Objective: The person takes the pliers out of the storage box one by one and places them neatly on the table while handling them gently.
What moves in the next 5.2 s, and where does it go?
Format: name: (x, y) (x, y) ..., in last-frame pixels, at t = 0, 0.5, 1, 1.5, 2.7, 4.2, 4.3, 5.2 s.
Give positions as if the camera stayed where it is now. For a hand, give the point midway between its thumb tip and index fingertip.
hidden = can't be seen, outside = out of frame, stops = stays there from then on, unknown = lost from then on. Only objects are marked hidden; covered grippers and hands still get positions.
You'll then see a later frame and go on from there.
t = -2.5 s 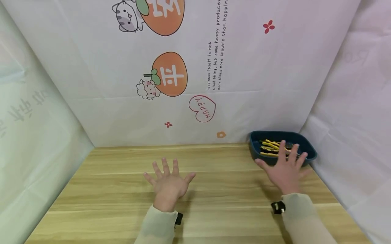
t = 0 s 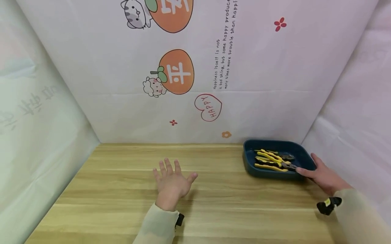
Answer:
dark teal storage box: (279, 159) (274, 162) (262, 168) (253, 175) (231, 187) stops
yellow and black needle-nose pliers: (276, 160) (271, 163) (260, 172) (253, 179) (231, 193) (231, 193) (231, 193) (228, 191)
right hand: (310, 161) (303, 164) (292, 167) (285, 174) (264, 189) stops

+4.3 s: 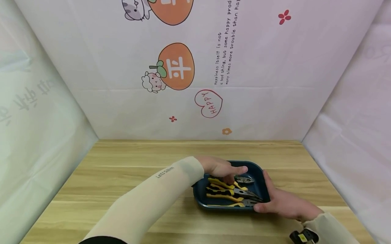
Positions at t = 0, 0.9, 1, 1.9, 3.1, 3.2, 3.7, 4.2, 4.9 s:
yellow and black needle-nose pliers: (231, 191) (228, 189) (229, 189) (228, 190) (224, 172) (222, 169) (202, 150) (166, 156) (147, 174)
left hand: (244, 178) (224, 180) (224, 182) (219, 186) (216, 174) (214, 171) (197, 160) (164, 165) (144, 183)

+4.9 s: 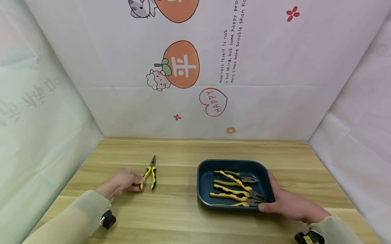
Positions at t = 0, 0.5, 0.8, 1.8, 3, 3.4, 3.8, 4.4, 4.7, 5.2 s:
yellow and black needle-nose pliers: (151, 172) (150, 173) (151, 173) (145, 172) (98, 185) (92, 186) (97, 183) stops
left hand: (148, 181) (148, 182) (158, 170) (152, 180) (97, 195) (89, 196) unknown

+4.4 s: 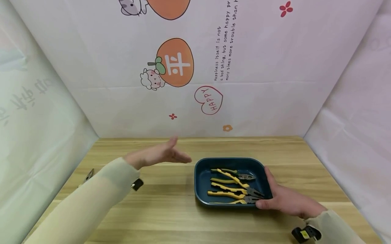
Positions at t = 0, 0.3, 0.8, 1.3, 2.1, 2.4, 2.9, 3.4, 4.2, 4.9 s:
yellow and black combination pliers: (236, 199) (236, 199) (236, 199) (236, 199) (236, 201) (236, 201) (237, 201) (236, 201) (230, 190) (214, 173)
left hand: (188, 149) (215, 151) (238, 171) (238, 175) (231, 190) (231, 195) (233, 198) (232, 197) (224, 187) (210, 174)

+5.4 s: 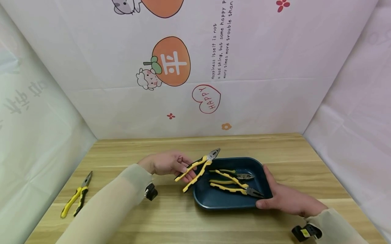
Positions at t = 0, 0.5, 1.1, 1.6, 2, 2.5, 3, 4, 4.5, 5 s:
dark teal storage box: (232, 183) (232, 183) (232, 183) (232, 183) (232, 183) (232, 184) (232, 183) (232, 183) (228, 188) (225, 191)
yellow and black combination pliers: (199, 168) (181, 167) (146, 186) (147, 188) (146, 189) (147, 189) (139, 188) (100, 188) stops
left hand: (196, 172) (179, 174) (150, 192) (148, 193) (148, 191) (155, 197) (148, 197) (107, 200) (139, 185) (200, 173)
right hand: (265, 182) (266, 181) (266, 181) (266, 182) (266, 181) (266, 181) (266, 182) (266, 181) (263, 188) (260, 190)

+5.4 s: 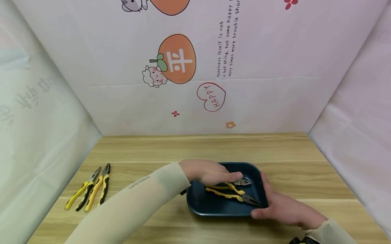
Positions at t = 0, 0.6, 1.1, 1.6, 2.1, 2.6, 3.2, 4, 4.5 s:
yellow and black combination pliers: (234, 193) (234, 193) (232, 198) (233, 200) (227, 208) (226, 210) (226, 211) (230, 211) (232, 210)
left hand: (240, 178) (245, 178) (245, 190) (237, 194) (233, 203) (227, 207) (227, 209) (232, 211) (233, 209)

